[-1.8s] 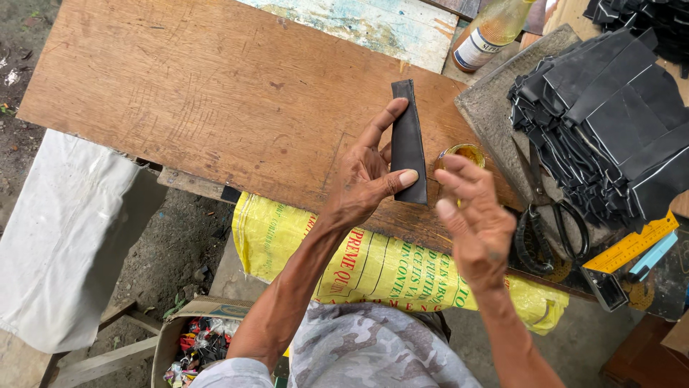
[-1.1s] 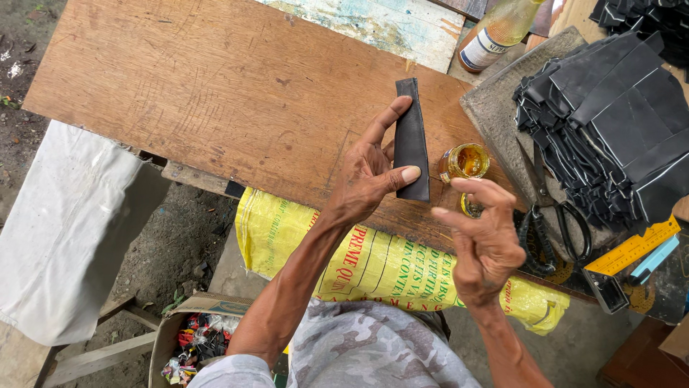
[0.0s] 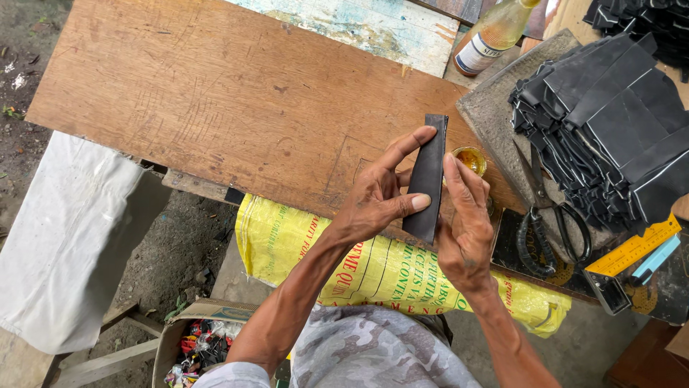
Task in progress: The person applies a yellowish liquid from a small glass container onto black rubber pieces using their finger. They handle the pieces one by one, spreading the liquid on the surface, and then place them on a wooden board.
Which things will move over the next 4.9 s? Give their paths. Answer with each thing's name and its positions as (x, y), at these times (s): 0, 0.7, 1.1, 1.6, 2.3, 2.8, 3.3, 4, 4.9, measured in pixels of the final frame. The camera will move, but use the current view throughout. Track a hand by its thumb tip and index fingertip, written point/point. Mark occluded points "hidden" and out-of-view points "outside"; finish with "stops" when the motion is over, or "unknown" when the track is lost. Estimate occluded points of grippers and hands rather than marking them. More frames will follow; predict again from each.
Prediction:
narrow tapered black rubber strip: (426, 179) (415, 156) (340, 147) (326, 159) (322, 74) (313, 76) (306, 72) stops
narrow tapered black rubber strip: hidden hidden hidden hidden hidden hidden hidden (678, 49) (435, 187)
left hand: (428, 205)/(429, 133) (416, 182)/(394, 110) (324, 177)/(271, 130) (309, 188)/(263, 137) (315, 70)/(332, 44) (331, 65)/(339, 51) (649, 104)/(643, 74) (662, 55)/outside (434, 205)/(441, 158)
right hand: (435, 214)/(448, 159) (434, 222)/(427, 189) (373, 228)/(357, 201) (356, 222)/(333, 191) (473, 212)/(458, 195) (566, 201)/(562, 182) (645, 136)/outside (658, 138)/outside (508, 194)/(485, 185)

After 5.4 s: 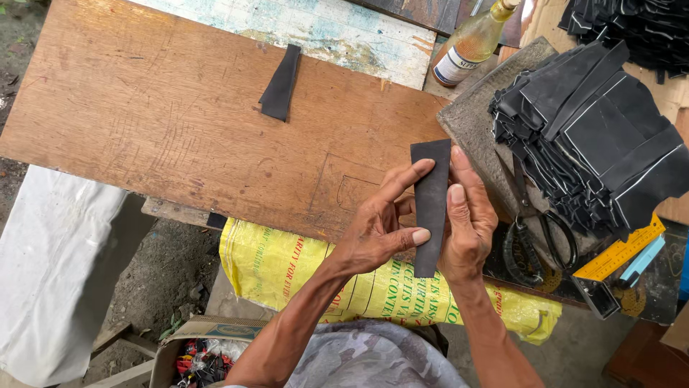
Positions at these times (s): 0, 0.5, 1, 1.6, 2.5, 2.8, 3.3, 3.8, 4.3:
narrow tapered black rubber strip: (430, 205) (428, 200) (421, 182) (393, 161) (417, 157) (418, 157) (412, 154) (399, 144) (389, 146)
left hand: (429, 241)/(431, 163) (429, 236)/(429, 159) (425, 226)/(418, 143) (406, 202)/(385, 130) (425, 222)/(414, 141) (427, 224)/(416, 140) (422, 216)/(409, 138) (417, 204)/(393, 129) (406, 202)/(383, 133)
right hand: (458, 190)/(456, 154) (456, 215)/(452, 179) (451, 235)/(443, 195) (464, 204)/(458, 185) (457, 204)/(458, 167) (446, 211)/(444, 167) (441, 238)/(435, 187) (432, 248)/(430, 207) (475, 204)/(452, 181)

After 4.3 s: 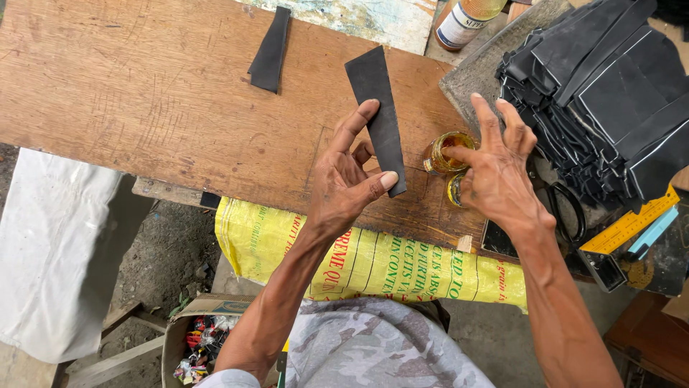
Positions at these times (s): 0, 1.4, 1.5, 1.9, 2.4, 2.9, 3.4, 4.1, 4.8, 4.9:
narrow tapered black rubber strip: (379, 117) (415, 131) (417, 131) (411, 127) (405, 117) (431, 146) (445, 168) (440, 161) (362, 149) (365, 157)
left hand: (397, 177)/(374, 105) (419, 199)/(414, 115) (420, 200)/(415, 116) (417, 195)/(407, 109) (417, 185)/(402, 100) (417, 200)/(425, 124) (427, 221)/(441, 148) (422, 217)/(435, 134) (363, 152)/(356, 99) (370, 154)/(351, 97)
right hand: (472, 181)/(448, 157) (455, 182)/(454, 141) (451, 188)/(448, 141) (437, 200)/(435, 155) (431, 218)/(430, 171) (495, 203)/(481, 143) (481, 174)/(488, 112) (463, 203)/(464, 143) (477, 187)/(454, 175) (478, 179)/(457, 177)

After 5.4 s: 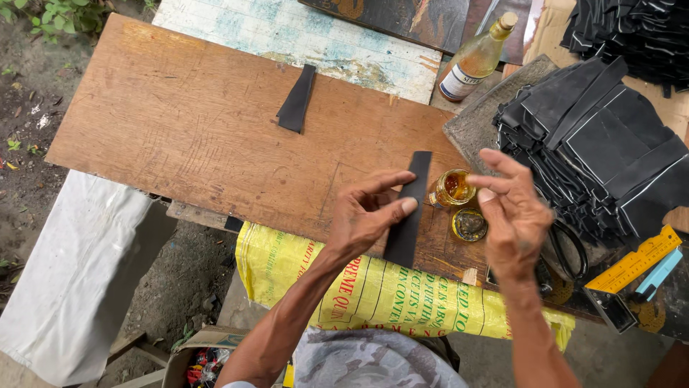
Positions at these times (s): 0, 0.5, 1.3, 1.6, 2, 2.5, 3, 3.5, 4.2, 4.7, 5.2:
narrow tapered black rubber strip: (408, 211) (428, 221) (424, 199) (428, 203) (425, 194) (409, 180) (422, 169) (415, 163) (408, 160) (431, 213) (330, 108)
left hand: (413, 205)/(411, 174) (426, 243)/(432, 181) (425, 231)/(422, 157) (428, 234)/(427, 158) (427, 227)/(420, 150) (414, 214)/(407, 155) (428, 219)/(418, 144) (424, 210)/(410, 138) (419, 204)/(399, 135) (407, 257)/(433, 188) (325, 118)/(335, 89)
right hand: (485, 186)/(475, 176) (459, 196)/(459, 162) (451, 226)/(444, 187) (455, 218)/(450, 179) (450, 233)/(444, 192) (460, 216)/(456, 199) (445, 207)/(449, 172) (440, 228)/(437, 194) (443, 250)/(430, 213) (452, 209)/(454, 157) (466, 220)/(478, 190)

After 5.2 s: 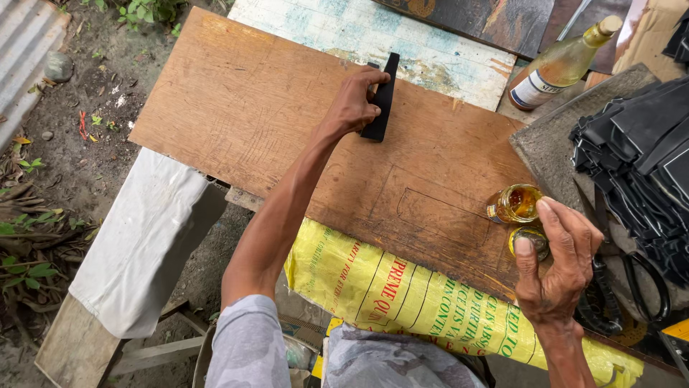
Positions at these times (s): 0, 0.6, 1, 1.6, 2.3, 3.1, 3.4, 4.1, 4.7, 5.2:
narrow tapered black rubber strip: (344, 99) (344, 99) (344, 99) (366, 76) (355, 88) (349, 95) stops
narrow tapered black rubber strip: (381, 100) (385, 93) (385, 85) (378, 99) stops
wide black rubber piece: outside outside outside outside outside outside outside outside outside (632, 124)
left hand: (375, 111)/(388, 80) (364, 98)/(386, 72) (367, 105)/(381, 84) (351, 100)/(333, 83) (337, 93)/(336, 93) (341, 75)/(345, 65) (512, 84)/(512, 98) outside outside (664, 117)/(678, 67)
right hand: (520, 237)/(538, 205) (516, 237)/(534, 205) (531, 225)/(538, 200) (463, 217)/(464, 193) (385, 146)/(404, 95) (436, 173)/(436, 139) (561, 233)/(546, 214) (556, 236)/(547, 226) (555, 241)/(542, 228) (531, 236)/(536, 228)

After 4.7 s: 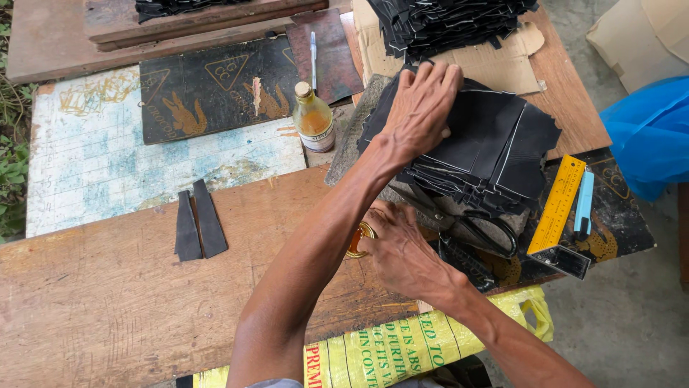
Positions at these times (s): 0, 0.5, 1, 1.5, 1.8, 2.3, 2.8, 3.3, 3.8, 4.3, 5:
wide black rubber piece: (461, 129) (347, 153) (333, 240) (342, 245) (332, 237) (318, 228) (308, 226) (319, 232) (341, 251) (308, 227) (282, 223)
left hand: (441, 126)/(456, 77) (325, 163)/(311, 126) (322, 273)/(308, 227) (333, 285)/(313, 231) (328, 273)/(305, 224) (317, 263)/(287, 217) (311, 259)/(277, 215) (310, 269)/(294, 220) (322, 299)/(316, 235) (312, 263)/(279, 219) (292, 248)/(250, 220)
right hand: (379, 255)/(365, 251) (362, 263)/(361, 254) (347, 252)/(349, 211) (357, 243)/(352, 206) (358, 259)/(348, 225) (340, 283)/(331, 245) (321, 298)/(318, 259) (331, 290)/(315, 248) (342, 264)/(333, 211) (328, 287)/(320, 250) (349, 281)/(320, 263)

